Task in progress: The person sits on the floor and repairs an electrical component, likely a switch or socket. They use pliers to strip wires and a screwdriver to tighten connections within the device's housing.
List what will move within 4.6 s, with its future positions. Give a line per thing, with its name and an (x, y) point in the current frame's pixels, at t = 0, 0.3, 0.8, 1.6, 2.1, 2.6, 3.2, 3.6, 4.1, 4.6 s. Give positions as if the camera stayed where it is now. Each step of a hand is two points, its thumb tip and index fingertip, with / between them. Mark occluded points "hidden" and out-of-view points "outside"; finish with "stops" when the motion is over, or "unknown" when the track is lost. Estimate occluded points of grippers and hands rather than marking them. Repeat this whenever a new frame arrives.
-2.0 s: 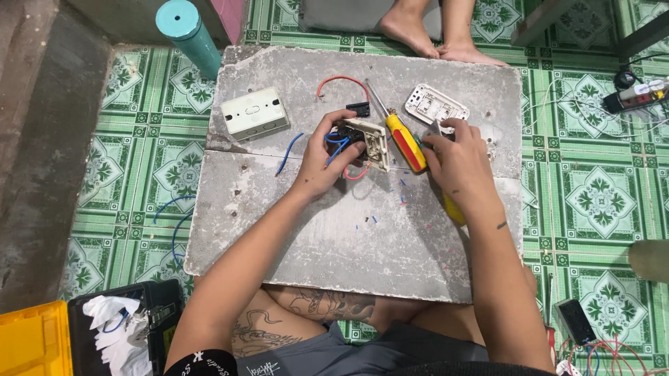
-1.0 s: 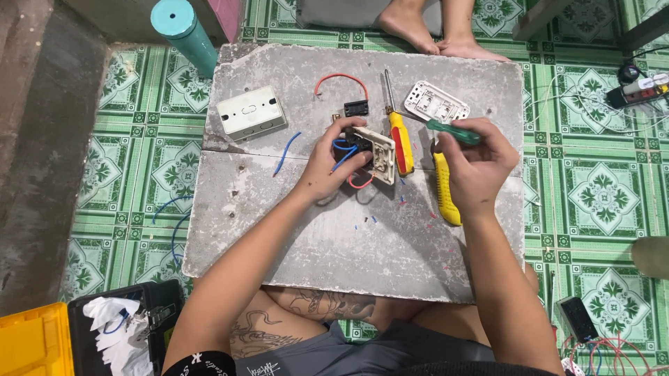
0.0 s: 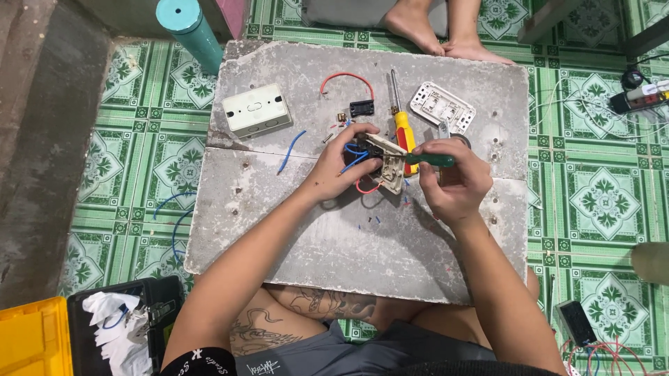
right hand: (420, 156)/(425, 149) (417, 157)/(423, 149) (414, 159)/(426, 144) (409, 160)/(428, 149) (409, 160)/(428, 139) (415, 159)/(429, 138) (408, 162)/(419, 150) (408, 165)/(420, 148) (413, 160)/(424, 142) (416, 161)/(425, 139)

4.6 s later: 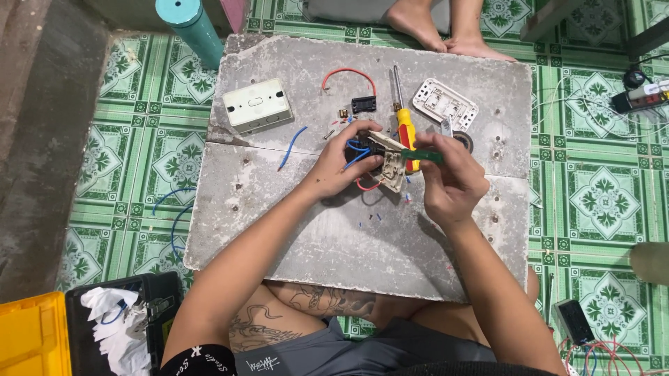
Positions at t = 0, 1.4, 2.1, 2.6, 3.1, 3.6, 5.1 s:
white switch plate with black module and blue and red wires: (382, 160) (383, 161) (382, 161) (382, 162) (360, 193) (293, 213) (343, 216)
small green-handled screwdriver: (411, 154) (412, 158) (410, 160) (409, 163) (407, 214) (405, 252) (414, 243)
left hand: (379, 159)/(379, 129) (381, 164)/(380, 132) (381, 162)/(378, 128) (382, 165)/(381, 133) (362, 193)/(366, 162) (298, 214)/(287, 184) (342, 216)/(337, 185)
right hand: (420, 158)/(430, 137) (416, 162)/(429, 153) (405, 166)/(417, 161) (406, 165)/(417, 157) (411, 221)/(408, 213) (414, 259)/(408, 249) (424, 251)/(421, 239)

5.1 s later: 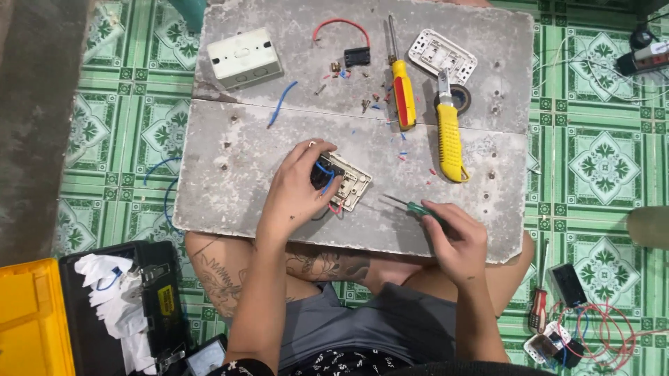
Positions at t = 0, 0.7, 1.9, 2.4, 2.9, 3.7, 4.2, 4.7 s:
small green-handled screwdriver: (415, 208) (397, 200) (390, 199) (389, 199) (390, 200) (390, 198) stops
left hand: (340, 180)/(335, 147) (326, 198)/(348, 152) (342, 196)/(346, 159) (342, 195)/(347, 159) (344, 197)/(348, 160) (345, 201)/(350, 159) stops
right hand: (425, 216)/(422, 204) (404, 208)/(402, 193) (399, 205)/(396, 191) (399, 206)/(397, 192) (398, 208)/(396, 194) (401, 204)/(397, 194) (402, 200)/(394, 187) (396, 197)/(389, 182)

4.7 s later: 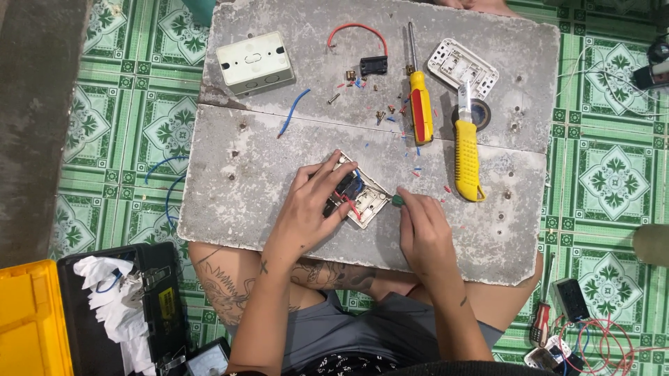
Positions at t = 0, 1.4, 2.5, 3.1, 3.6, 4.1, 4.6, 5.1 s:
right hand: (403, 203)/(397, 188) (401, 205)/(389, 190) (396, 207)/(388, 192) (397, 207)/(387, 193) (394, 206)/(388, 192) (396, 202)/(390, 192) (402, 200)/(393, 192) (382, 204)/(389, 184)

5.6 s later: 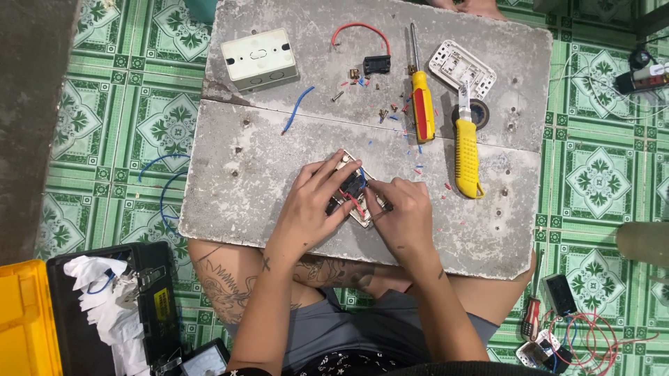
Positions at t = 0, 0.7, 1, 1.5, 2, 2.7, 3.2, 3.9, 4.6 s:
small green-handled screwdriver: (385, 204) (396, 143) (398, 138) (385, 111) (405, 156) (398, 192) (396, 188) (403, 196) (400, 207)
right hand: (367, 187)/(369, 187) (393, 140)/(392, 132) (399, 115)/(398, 104) (390, 94)/(391, 90) (384, 159)/(379, 150) (382, 191)/(379, 184) (374, 188)/(382, 184) (394, 195)/(390, 184) (401, 212)/(397, 201)

